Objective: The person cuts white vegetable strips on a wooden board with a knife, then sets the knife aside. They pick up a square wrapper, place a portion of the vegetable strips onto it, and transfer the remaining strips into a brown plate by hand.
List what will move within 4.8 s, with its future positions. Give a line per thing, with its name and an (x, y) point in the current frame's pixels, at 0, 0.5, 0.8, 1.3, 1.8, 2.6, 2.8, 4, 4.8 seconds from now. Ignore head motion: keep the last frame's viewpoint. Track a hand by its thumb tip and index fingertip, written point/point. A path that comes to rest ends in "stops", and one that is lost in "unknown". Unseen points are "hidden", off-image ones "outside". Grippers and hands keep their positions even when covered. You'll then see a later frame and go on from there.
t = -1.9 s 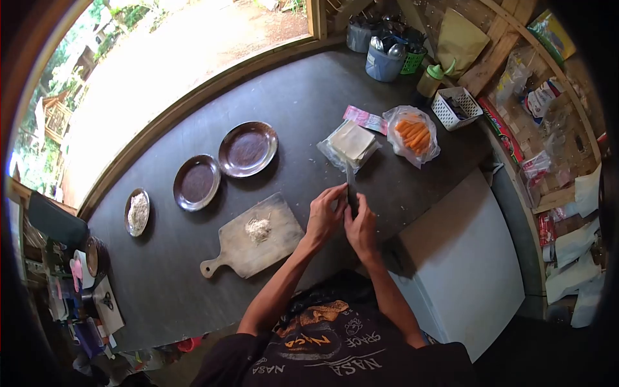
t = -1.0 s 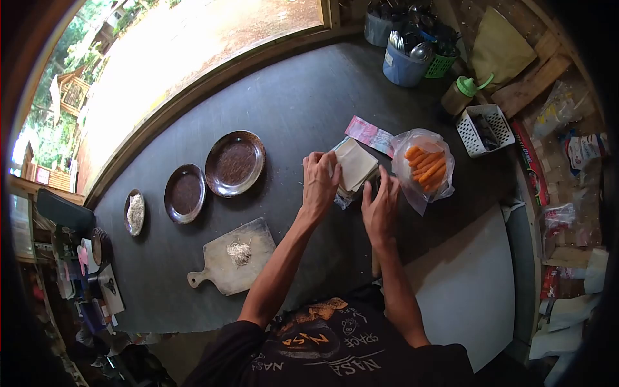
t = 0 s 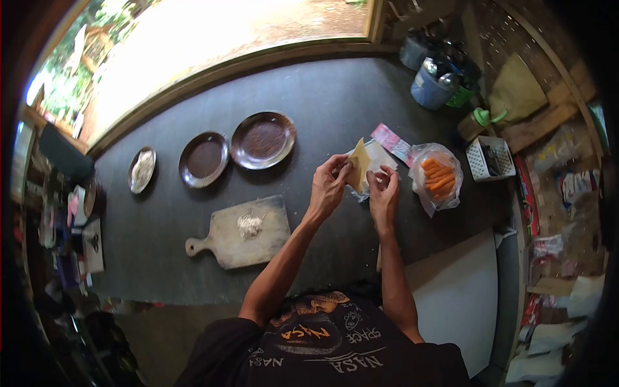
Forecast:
square pastry wrapper: (359, 166) (243, 236) (228, 249) (226, 241) (222, 241) (231, 243) (230, 247) (240, 262) (240, 262)
left hand: (349, 161)/(349, 155) (223, 242)/(224, 241) (212, 255)/(213, 256) (213, 245)/(211, 244) (218, 244)/(211, 235) (211, 236)/(207, 228) (211, 240)/(209, 236) (234, 235)/(229, 221) (246, 228)/(248, 220)
right hand: (368, 170)/(378, 166) (247, 237)/(250, 239) (230, 247)/(236, 241) (231, 238)/(232, 220) (240, 236)/(238, 218) (242, 246)/(247, 236) (240, 247)/(248, 237) (255, 234)/(258, 209) (252, 226)/(251, 218)

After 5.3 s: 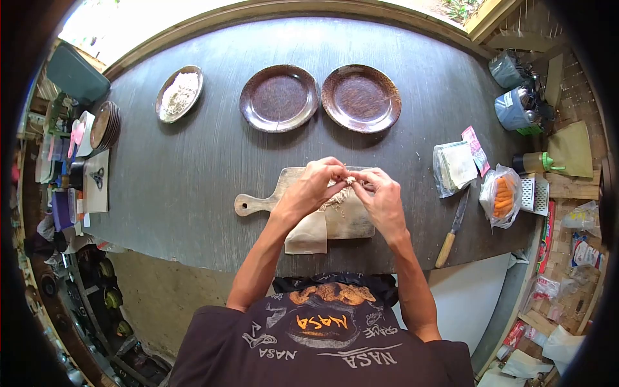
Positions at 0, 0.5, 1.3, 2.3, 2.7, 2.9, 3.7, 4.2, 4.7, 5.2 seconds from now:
bunch of thin white strips: (348, 181) (367, 105) (362, 105) (362, 105) (362, 105) (362, 105) (362, 105) (362, 105) (360, 115) (357, 125)
round brown plate: (361, 99) (361, 99) (361, 99) (361, 99) (361, 99) (361, 99) (361, 99) (361, 98) (360, 106) (356, 116)
left hand: (348, 182)/(350, 171) (366, 106)/(366, 99) (352, 157)/(353, 137) (360, 133)/(361, 126) (361, 132)/(362, 127) (361, 150)/(362, 143) (360, 138)/(363, 128) (341, 116)/(340, 113) (341, 124)/(335, 123) (315, 202)/(315, 186)
right hand: (353, 179)/(352, 169) (371, 103)/(370, 96) (368, 149)/(369, 136) (371, 137)/(371, 129) (367, 149)/(367, 139) (367, 155)/(369, 145) (368, 135)/(374, 131) (375, 121)/(378, 118) (371, 133)/(375, 129) (332, 205)/(337, 179)

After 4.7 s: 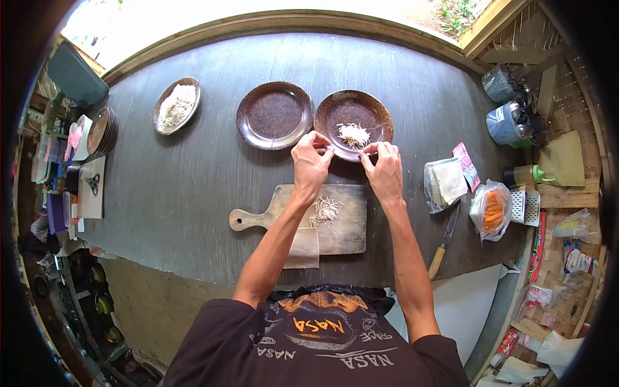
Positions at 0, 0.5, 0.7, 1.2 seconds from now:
bunch of thin white strips: (327, 209) (321, 211) (315, 213) (316, 214)
left hand: (334, 143)/(329, 142) (308, 219)/(309, 204) (299, 226)/(301, 214) (312, 225)/(315, 210)
right hand: (364, 151)/(368, 148) (325, 222)/(330, 197) (319, 224)/(323, 197) (327, 221)/(324, 203)

